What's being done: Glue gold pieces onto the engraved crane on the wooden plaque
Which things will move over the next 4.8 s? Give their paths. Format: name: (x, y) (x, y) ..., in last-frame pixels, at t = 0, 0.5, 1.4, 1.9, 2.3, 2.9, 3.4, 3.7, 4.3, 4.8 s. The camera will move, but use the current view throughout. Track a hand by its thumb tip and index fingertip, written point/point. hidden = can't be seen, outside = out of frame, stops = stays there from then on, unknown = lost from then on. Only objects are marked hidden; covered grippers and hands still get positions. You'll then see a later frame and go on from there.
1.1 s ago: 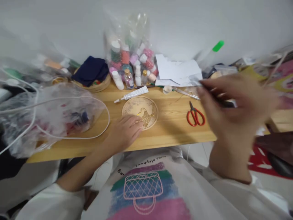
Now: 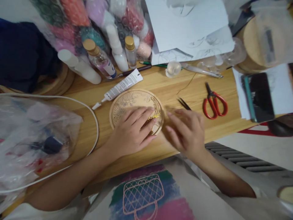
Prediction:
long thin gold wire: (187, 86) (187, 86) (187, 86) (185, 79) (184, 74) (164, 116) (157, 132) (154, 134) stops
left hand: (155, 133)/(154, 121) (155, 132)/(156, 121) (150, 127)/(153, 122) (149, 126)/(152, 123) (149, 126)/(151, 124) (149, 126)/(151, 126) (154, 130)/(151, 127) (151, 131)/(149, 133) (152, 133)/(152, 134) (150, 132)/(150, 134)
right hand: (167, 125)/(169, 113) (158, 132)/(158, 118) (161, 130)/(163, 115) (202, 89)/(194, 86) (180, 87)/(183, 91) (168, 117)/(168, 117) (160, 131)/(158, 130) (157, 132)/(155, 132) (159, 137)/(155, 136) (160, 135)/(157, 135)

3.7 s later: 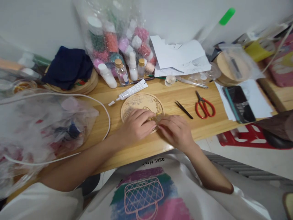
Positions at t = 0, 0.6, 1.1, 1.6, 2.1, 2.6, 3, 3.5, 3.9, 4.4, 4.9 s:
long thin gold wire: (157, 125) (158, 125) (158, 125) (158, 124) (161, 123) (159, 125) (159, 121) (160, 120) (163, 115) (162, 113) (162, 113)
left hand: (154, 123)/(152, 126) (154, 125)/(155, 127) (153, 124)/(153, 127) (154, 124)/(153, 127) (153, 122)/(154, 122) (156, 124)/(156, 126) (153, 123)/(155, 123) (152, 123)/(156, 122) (151, 122)/(155, 121) stops
right hand: (159, 125)/(157, 125) (160, 128)/(158, 128) (162, 127)/(159, 127) (162, 127)/(158, 127) (167, 125)/(164, 127) (160, 128)/(158, 128) (162, 126)/(161, 127) (163, 126)/(161, 126) (168, 122)/(165, 119) (166, 121)/(163, 118) (166, 121)/(162, 118)

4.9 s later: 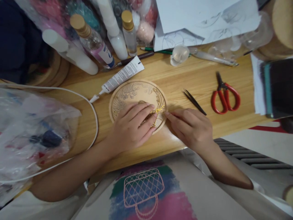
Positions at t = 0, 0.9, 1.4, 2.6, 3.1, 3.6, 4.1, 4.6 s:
long thin gold wire: (163, 112) (162, 111) (162, 111) (164, 113) (164, 114) (162, 114) (172, 121) (177, 120)
left hand: (152, 125)/(156, 117) (153, 124)/(156, 116) (153, 124)/(156, 116) (155, 124)/(156, 116) (152, 124)/(156, 115) (151, 122)/(156, 114) (169, 119)/(168, 123) (171, 117)/(170, 121)
right hand: (169, 120)/(164, 115) (169, 120)/(165, 116) (169, 119)/(165, 115) (169, 119)/(167, 117) (169, 121)/(166, 119) (170, 121)/(166, 119) (181, 128)/(174, 127) (186, 124)/(184, 118)

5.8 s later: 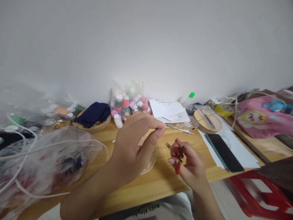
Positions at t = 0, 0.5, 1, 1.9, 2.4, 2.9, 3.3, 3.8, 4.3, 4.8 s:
red-handled cutters: (179, 155) (174, 154) (172, 153) (171, 150) (167, 146) (166, 145) (161, 146) (162, 147) (162, 145) (190, 146)
long thin gold wire: (170, 127) (171, 132) (170, 129) (167, 126) (165, 123) (174, 118) (166, 123) (163, 127) (180, 134) (180, 134)
left hand: (158, 127)/(164, 133) (162, 130)/(168, 138) (162, 128)/(168, 136) (161, 127)/(167, 135) (160, 123)/(163, 130) (160, 125)/(161, 129) (155, 129)/(156, 133) (154, 131)/(156, 133) (153, 130)/(156, 132) (157, 130)/(161, 132)
right hand: (169, 155)/(172, 152) (167, 148)/(169, 151) (166, 149)/(168, 152) (163, 145)/(168, 150) (161, 144)/(164, 151) (157, 143)/(164, 152) (153, 143)/(159, 154) (155, 141)/(159, 154) (155, 140)/(159, 154) (189, 150)/(191, 152)

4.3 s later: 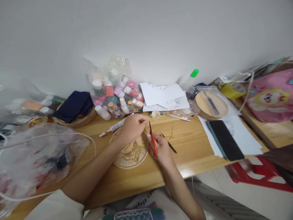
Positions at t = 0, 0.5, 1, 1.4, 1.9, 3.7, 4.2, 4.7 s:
red-handled cutters: (153, 139) (187, 135) (180, 141) stops
short gold wire piece: (149, 121) (152, 121) (160, 132) (159, 132) (165, 140) (168, 148) (171, 144) (169, 141)
left hand: (145, 121)/(149, 122) (149, 121)/(152, 123) (156, 129)/(160, 131) (155, 132)/(161, 133) (161, 138)/(161, 145) (160, 156)/(164, 152) (162, 150)/(166, 144) (163, 142)/(164, 145)
right hand: (145, 134)/(151, 147) (186, 139)/(188, 141) (165, 136)/(161, 135) (161, 134)/(159, 135) (167, 141)/(166, 141) unknown

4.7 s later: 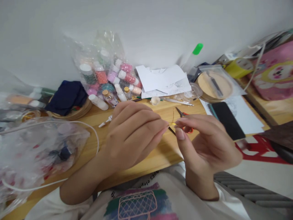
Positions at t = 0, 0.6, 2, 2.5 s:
short gold wire piece: (172, 124) (170, 124) (173, 127) (157, 126)
left hand: (165, 125)/(166, 128) (164, 125)/(166, 130) (165, 126)/(168, 129) (152, 125)/(153, 128)

